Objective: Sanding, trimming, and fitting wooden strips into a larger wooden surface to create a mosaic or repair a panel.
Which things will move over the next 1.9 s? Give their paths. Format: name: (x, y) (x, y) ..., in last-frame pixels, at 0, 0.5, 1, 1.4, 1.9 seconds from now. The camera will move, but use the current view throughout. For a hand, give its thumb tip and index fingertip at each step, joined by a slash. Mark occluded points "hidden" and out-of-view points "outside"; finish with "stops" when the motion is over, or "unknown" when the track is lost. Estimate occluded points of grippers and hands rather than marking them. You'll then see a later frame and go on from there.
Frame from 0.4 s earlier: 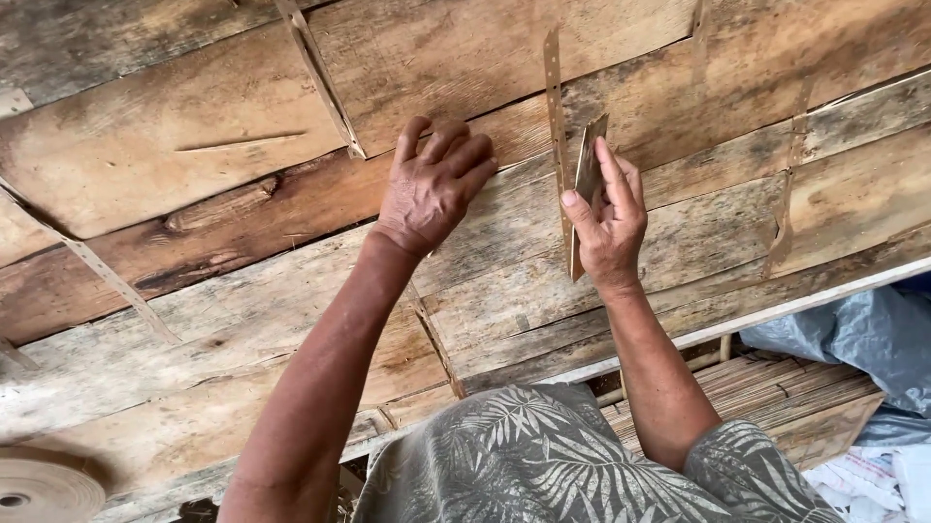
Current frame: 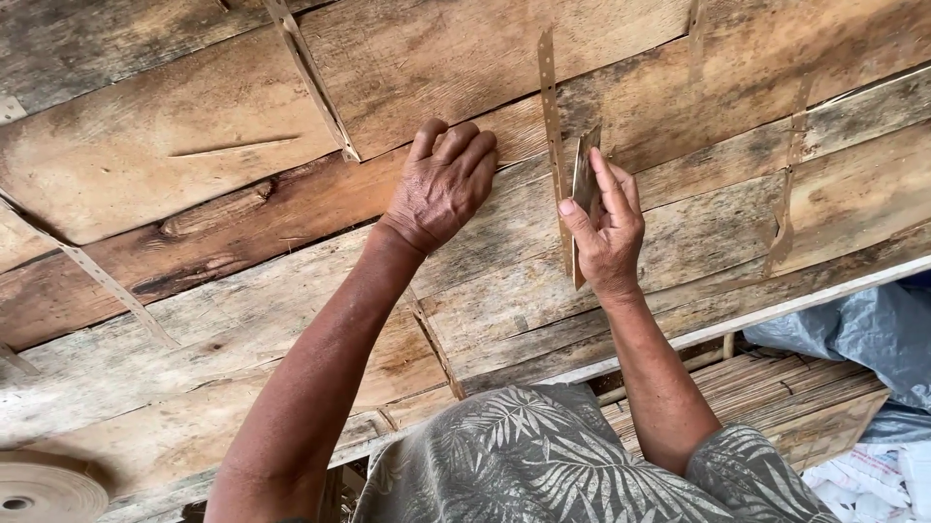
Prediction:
flat rectangular scraper piece: (585, 189) (593, 191) (566, 218) (582, 166) (562, 155)
left hand: (490, 159)/(493, 160) (425, 274)/(433, 272) (386, 404)/(380, 402) (456, 254)/(440, 257) (412, 254)/(412, 269)
right hand: (565, 201)/(597, 151) (572, 210)/(605, 160) (547, 235)/(574, 184) (555, 172)/(591, 122) (530, 160)/(552, 101)

